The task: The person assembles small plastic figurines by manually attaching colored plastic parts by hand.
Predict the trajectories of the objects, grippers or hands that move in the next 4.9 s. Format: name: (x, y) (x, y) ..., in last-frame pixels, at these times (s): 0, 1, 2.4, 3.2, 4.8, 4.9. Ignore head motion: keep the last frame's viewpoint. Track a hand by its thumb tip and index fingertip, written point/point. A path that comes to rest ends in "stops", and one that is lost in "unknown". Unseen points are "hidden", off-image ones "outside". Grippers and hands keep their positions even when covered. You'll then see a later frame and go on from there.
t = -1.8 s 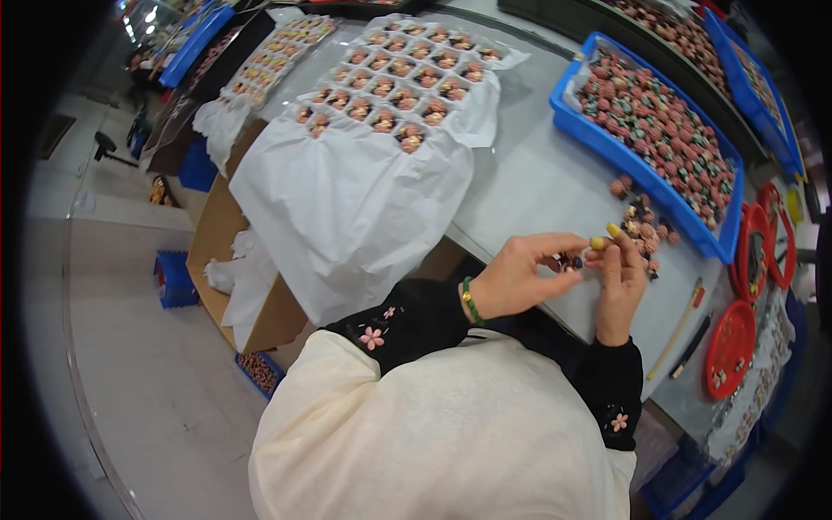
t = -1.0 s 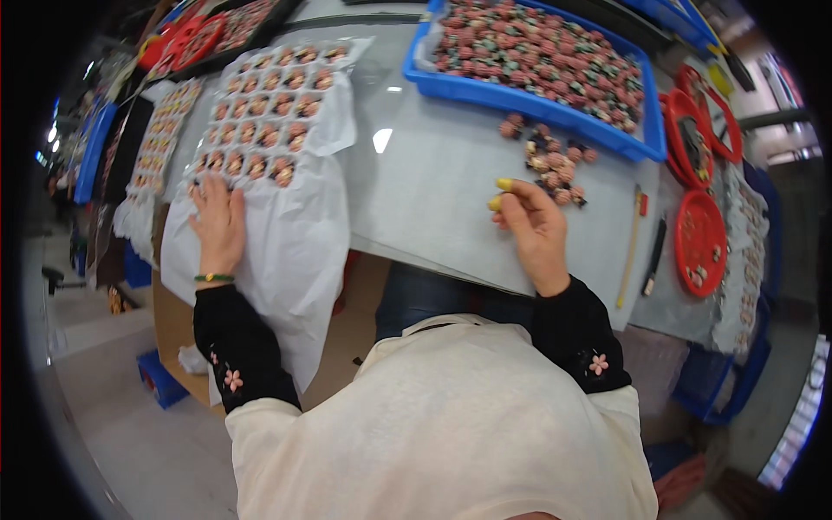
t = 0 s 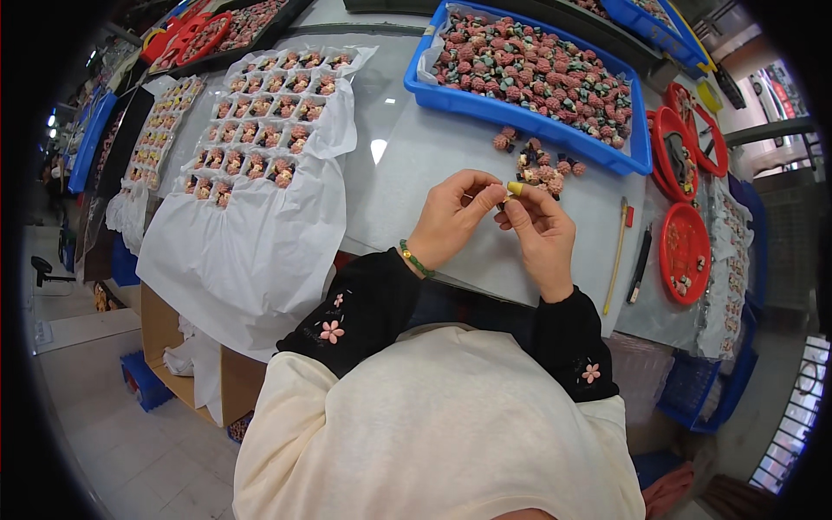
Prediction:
pink and black figurine: (503, 200) (470, 198) (476, 194) (478, 220) (243, 202) (243, 202)
pink and black figurine: hidden (550, 205) (499, 199) (492, 213) hidden hidden
left hand: (495, 194)/(496, 183) (470, 178)/(486, 168) (488, 196)/(499, 182) (489, 231)/(491, 196) (474, 246)/(488, 223) (484, 227)/(489, 193)
right hand: (512, 205)/(510, 188) (547, 207)/(563, 187) (505, 211)/(515, 191) (515, 204)/(504, 200) (505, 158)/(509, 137) (503, 169)/(507, 147)

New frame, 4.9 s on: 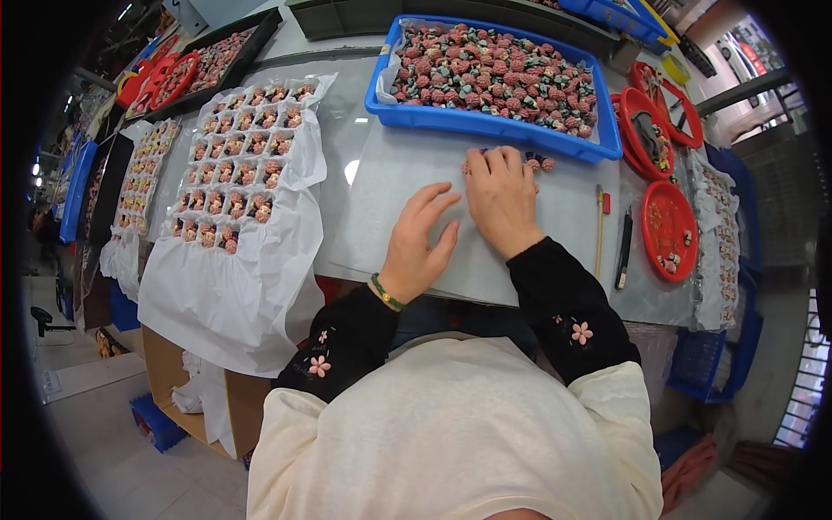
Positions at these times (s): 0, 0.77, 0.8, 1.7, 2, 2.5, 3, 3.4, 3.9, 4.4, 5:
pink and black figurine: hidden hidden hidden hidden hidden hidden (457, 208) (456, 217) (424, 238) (426, 224) (442, 218)
pink and black figurine: hidden hidden hidden hidden hidden hidden hidden hidden (457, 195) (455, 222) (464, 239)
bunch of pink and black figurines: (504, 166) (493, 193) (492, 192) (503, 193) stops
left hand: (461, 237)/(461, 202) (473, 230)/(453, 178) (473, 230)/(453, 178) (472, 229)/(457, 180) (469, 227)/(456, 181) (441, 205)/(437, 183) (447, 213)/(452, 190) (439, 211)/(453, 198) (423, 205)/(442, 200) (448, 223)/(453, 208) (448, 223)/(455, 203)
right hand: (474, 176)/(476, 154) (479, 159)/(480, 137) (478, 161)/(479, 140) (527, 130)/(538, 118) (528, 131)/(538, 116) (469, 175)/(475, 159) (463, 223)/(476, 189) (467, 225)/(479, 194) (457, 204)/(448, 177) (467, 234)/(472, 205) (469, 232)/(470, 219)

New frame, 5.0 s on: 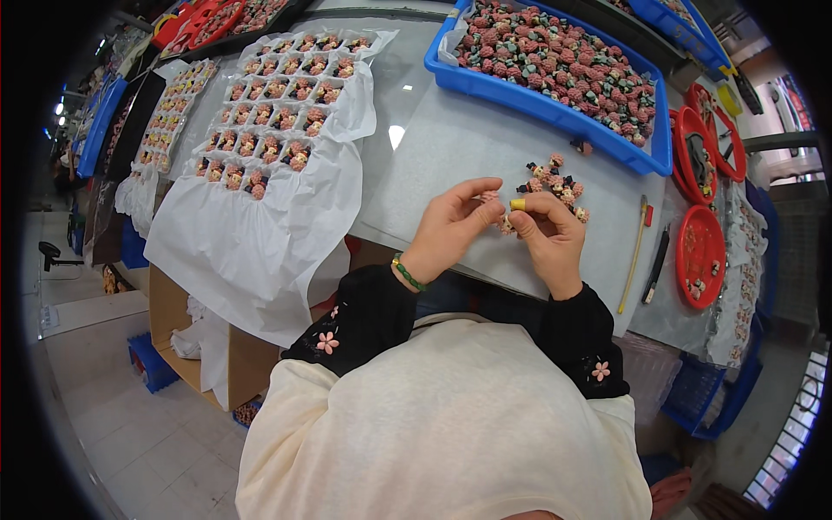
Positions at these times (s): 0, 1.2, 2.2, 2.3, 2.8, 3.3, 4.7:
pink and black figurine: (486, 199) hidden (288, 191) stops
pink and black figurine: (507, 224) (512, 237) (567, 218) (551, 227) (518, 217) (511, 221) (503, 216)
pink and black figurine: hidden hidden hidden hidden hidden (545, 204) (525, 223)
left hand: (493, 205)/(502, 185) (305, 201)/(289, 171) (512, 228)/(525, 212) (520, 223)/(531, 214) (509, 220)/(516, 204) (504, 215)/(514, 201) (515, 217)/(524, 200)
right hand: (513, 218)/(515, 204) (515, 218)/(511, 217) (562, 225)/(571, 204) (554, 229)/(561, 207) (528, 231)/(547, 203) (524, 239)/(543, 214) (530, 236)/(549, 212)

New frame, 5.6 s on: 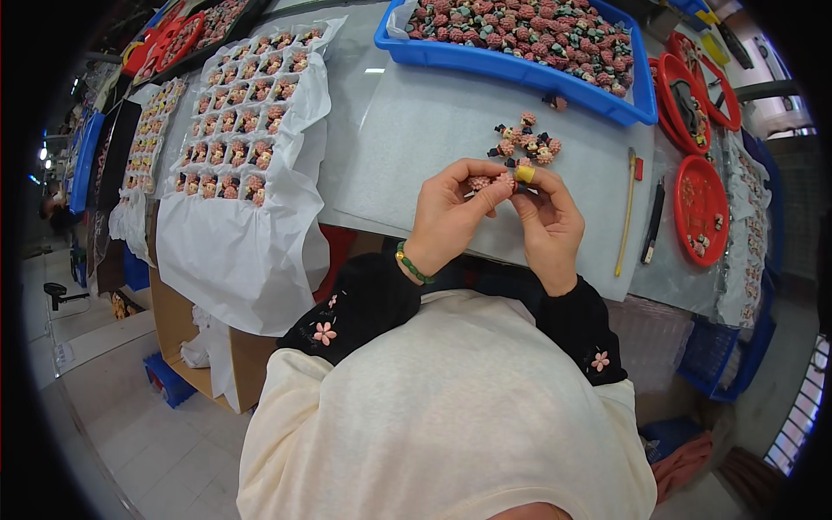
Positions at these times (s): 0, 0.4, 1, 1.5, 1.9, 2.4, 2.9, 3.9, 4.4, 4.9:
small red and grey sanding block: (638, 169) (638, 169) (638, 169) (638, 169) (647, 157) (515, 179) (552, 170) (604, 158) stops
pink and black figurine: (478, 183) (472, 182) (468, 184) (468, 186) (468, 183) (467, 188) (458, 180) (470, 203) (475, 214) (162, 220)
pink and black figurine: (508, 182) (503, 181) (502, 181) (499, 183) (498, 176) (499, 178) (494, 167) (491, 194) (490, 206) (497, 189)
left hand: (506, 186)/(507, 172) (498, 188)/(501, 165) (499, 187)/(498, 170) (495, 189)/(498, 168) (498, 181)/(501, 165) (504, 183)/(503, 171) (496, 172)/(494, 164) (513, 192)/(524, 176) (499, 230)/(504, 186) (171, 218)/(158, 205)
right hand: (517, 194)/(526, 167) (527, 193)/(534, 168) (520, 204)/(531, 173) (646, 171)/(652, 161) (643, 165)/(651, 152) (522, 188)/(529, 172) (557, 180)/(561, 171) (529, 199)/(529, 180) (499, 209)/(500, 183) (500, 187)/(498, 175)

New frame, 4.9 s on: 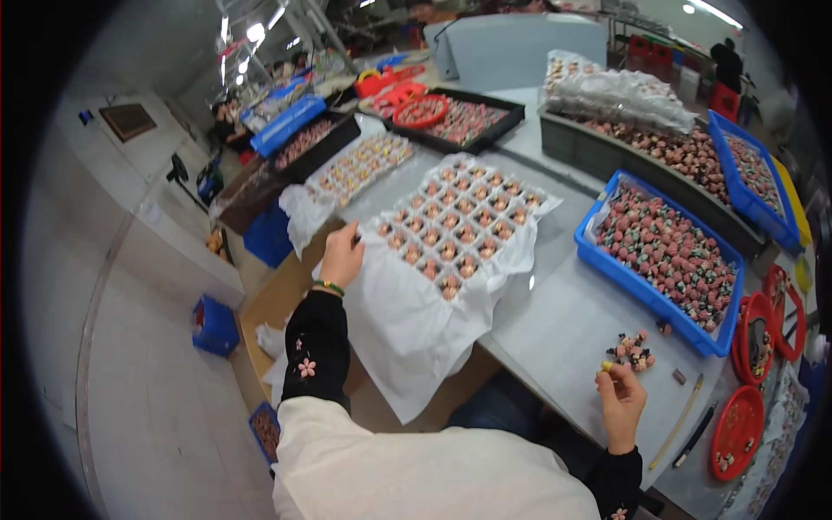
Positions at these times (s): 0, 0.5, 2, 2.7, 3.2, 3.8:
pink and black figurine: (356, 239) hidden (398, 253) stops
pink and black figurine: (602, 377) hidden (619, 356) (604, 370) (577, 372) (588, 379)
pink and black figurine: hidden hidden (643, 338) (643, 338) (651, 331) (606, 373)
left hand: (366, 245)/(363, 227) (376, 251)/(369, 234) (605, 358)/(613, 360) (599, 367)/(612, 355) (591, 351)/(600, 354) (601, 364)/(609, 363)
right hand: (604, 376)/(606, 368) (603, 392)/(606, 385) (623, 364)/(627, 351) (601, 383)/(625, 367) (645, 332)/(653, 323) (599, 389)/(626, 363)

